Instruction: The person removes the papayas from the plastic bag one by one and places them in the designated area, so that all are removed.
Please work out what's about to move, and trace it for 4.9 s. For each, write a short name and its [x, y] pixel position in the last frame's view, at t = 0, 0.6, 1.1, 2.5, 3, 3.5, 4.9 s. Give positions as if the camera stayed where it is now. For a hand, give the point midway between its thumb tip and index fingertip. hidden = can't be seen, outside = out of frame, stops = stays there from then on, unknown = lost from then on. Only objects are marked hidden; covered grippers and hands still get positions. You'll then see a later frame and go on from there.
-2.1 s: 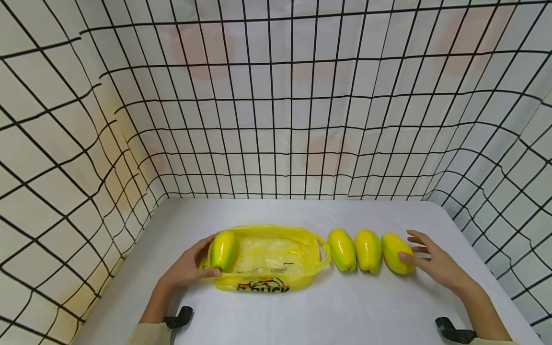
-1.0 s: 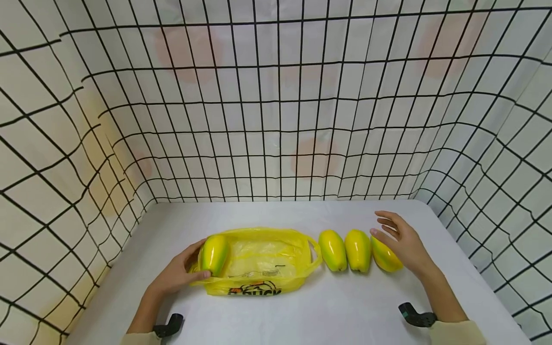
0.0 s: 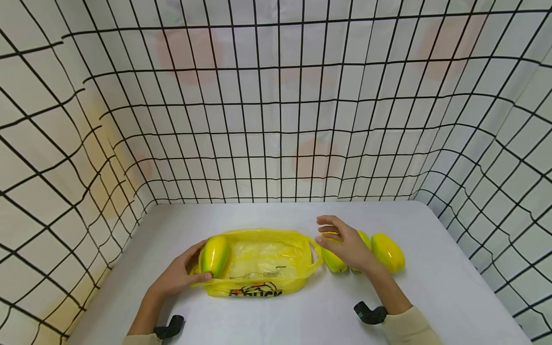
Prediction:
yellow-green papaya: [215, 256] [215, 256] [215, 256] [215, 256] [215, 256] [217, 254] [237, 252]
right hand: [319, 229] [289, 232] [269, 237] [228, 250] [222, 252] [218, 249] [239, 250]

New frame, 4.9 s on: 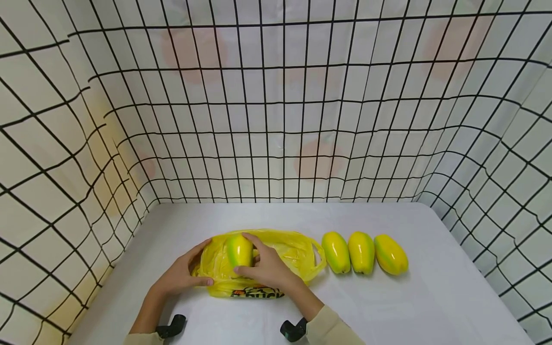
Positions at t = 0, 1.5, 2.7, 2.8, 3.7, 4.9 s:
yellow-green papaya: [240, 252] [270, 246] [305, 238] [309, 237] [357, 234] [417, 238]
right hand: [242, 250] [274, 243] [309, 237] [314, 236] [363, 229] [424, 229]

